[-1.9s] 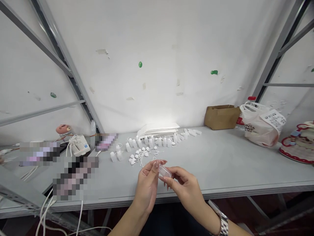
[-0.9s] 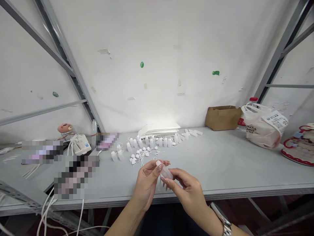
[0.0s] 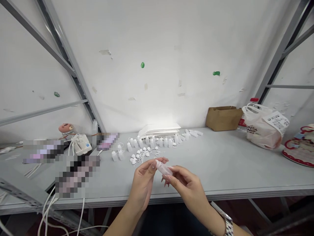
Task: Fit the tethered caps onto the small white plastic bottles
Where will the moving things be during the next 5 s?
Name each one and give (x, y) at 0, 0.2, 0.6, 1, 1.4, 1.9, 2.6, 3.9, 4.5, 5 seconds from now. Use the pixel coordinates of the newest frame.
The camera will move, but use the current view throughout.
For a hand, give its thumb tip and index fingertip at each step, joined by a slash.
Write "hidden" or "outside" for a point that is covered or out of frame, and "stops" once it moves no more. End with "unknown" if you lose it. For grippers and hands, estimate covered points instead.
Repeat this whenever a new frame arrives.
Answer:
small translucent plastic bottle: (164, 170) (165, 172) (165, 172) (165, 168) (167, 172) (174, 163) (172, 164) (164, 169) (164, 170) (166, 171)
white needle-tip cap: hidden hidden hidden hidden hidden hidden (134, 161) (150, 155) (158, 165) (159, 165)
thin clear cap tether: (158, 164) (159, 166) (163, 162) (162, 162) (160, 163) (165, 153) (163, 153) (165, 158) (162, 162) (162, 166)
left hand: (156, 161)/(162, 160) (157, 161)/(164, 162) (159, 162)/(165, 163) (156, 159)/(163, 155) (146, 153)/(161, 154) (139, 149)/(143, 147) (133, 164)/(137, 161) (150, 156)/(151, 153) (156, 161)/(156, 161) (156, 161)/(155, 163)
right hand: (166, 176)/(163, 172) (166, 178)/(164, 175) (167, 171)/(168, 180) (167, 168)/(161, 171) (169, 165)/(162, 178) (176, 159)/(170, 168) (174, 160)/(168, 168) (163, 171)/(161, 173) (164, 175)/(162, 172) (167, 178)/(165, 170)

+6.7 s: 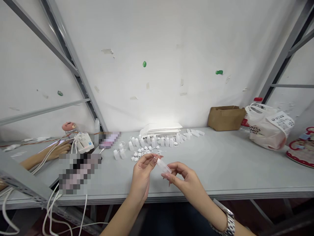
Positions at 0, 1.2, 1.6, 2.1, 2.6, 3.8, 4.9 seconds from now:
left hand: (157, 157)/(157, 157) (154, 154)/(156, 152) (147, 151)/(148, 149) (148, 153)/(153, 156) (151, 156)/(155, 159) (152, 155)/(156, 159) (154, 156)/(159, 157)
right hand: (164, 172)/(165, 170) (167, 167)/(165, 170) (167, 169)/(164, 171) (168, 173)/(166, 175) (168, 174)/(167, 177) (171, 175)/(170, 178) (171, 170)/(171, 174)

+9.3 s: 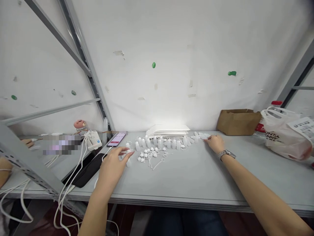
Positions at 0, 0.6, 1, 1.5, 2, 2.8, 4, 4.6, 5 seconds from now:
small translucent plastic bottle: (204, 138) (204, 139) (203, 143) (205, 153) (195, 155) (173, 167) (178, 173) (176, 174) (175, 174)
thin clear cap tether: hidden hidden (160, 164) (160, 164) (158, 163) (165, 169) (170, 168) (169, 168) (169, 171)
left hand: (131, 151)/(128, 151) (156, 164)/(158, 165) (161, 166)/(158, 159) (160, 165)/(163, 165) (161, 166)/(162, 165) (166, 158)/(167, 157) (170, 164)/(170, 159) (168, 164)/(165, 156) (170, 166)/(170, 162)
right hand: (205, 139)/(208, 140) (207, 142)/(209, 143) (204, 145)/(207, 145) (203, 152)/(207, 155) (194, 155)/(196, 157) (173, 170)/(171, 168) (177, 177)/(174, 170) (175, 181)/(171, 171) (175, 174)/(181, 193)

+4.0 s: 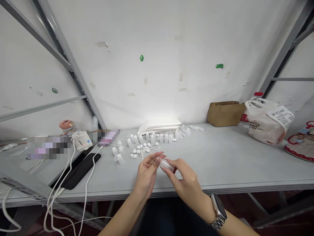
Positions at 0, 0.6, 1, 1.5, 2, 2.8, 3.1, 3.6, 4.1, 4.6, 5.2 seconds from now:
small translucent plastic bottle: (167, 165) (164, 167) (163, 167) (163, 167) (165, 162) (163, 166) (163, 168) (162, 167) (165, 165) (162, 167) (168, 155)
thin clear cap tether: (160, 161) (159, 161) (158, 165) (158, 161) (156, 161) (158, 162) (159, 160) (169, 157) (173, 164) (164, 159) (170, 148)
left hand: (160, 157)/(160, 153) (157, 158)/(156, 151) (159, 160)/(160, 156) (157, 158)/(157, 154) (154, 153)/(161, 149) (158, 159)/(159, 155) (158, 158)/(157, 154) (156, 153)/(160, 151) (161, 159)/(161, 154) (159, 159)/(158, 152) (135, 154)/(137, 151)
right hand: (167, 169)/(164, 163) (165, 173)/(161, 164) (164, 167)/(170, 184) (164, 172)/(160, 172) (169, 162)/(163, 169) (164, 168)/(165, 181) (166, 166)/(159, 176) (166, 166)/(158, 174) (164, 168)/(165, 181) (163, 167)/(161, 178) (170, 158)/(165, 160)

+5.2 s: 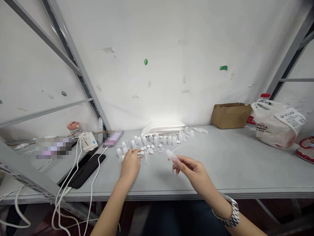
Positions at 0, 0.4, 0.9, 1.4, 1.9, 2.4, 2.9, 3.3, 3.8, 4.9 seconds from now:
small translucent plastic bottle: (172, 157) (171, 158) (170, 159) (170, 159) (166, 165) (167, 165) (169, 168) (169, 163) (172, 165) (173, 165)
white needle-tip cap: hidden hidden hidden (141, 153) (153, 154) (161, 159) (162, 160) (162, 159) (163, 161) (164, 162)
thin clear cap tether: (175, 150) (175, 149) (173, 150) (173, 150) (169, 155) (170, 154) (168, 155) (168, 155) hidden hidden
left hand: (139, 155)/(141, 152) (138, 157)/(140, 157) (138, 157)/(141, 152) (140, 154)/(145, 149) (154, 152)/(154, 146) (159, 156)/(158, 154) (160, 158)/(159, 157) (160, 157)/(158, 157) (161, 159)/(161, 158) (162, 160)/(162, 159)
right hand: (175, 160)/(170, 162) (172, 161)/(168, 163) (172, 162)/(168, 164) (171, 161)/(168, 166) (166, 168)/(165, 172) (167, 168)/(165, 169) (171, 166)/(169, 178) (170, 166)/(167, 163) (172, 165)/(169, 166) (174, 167)/(172, 165)

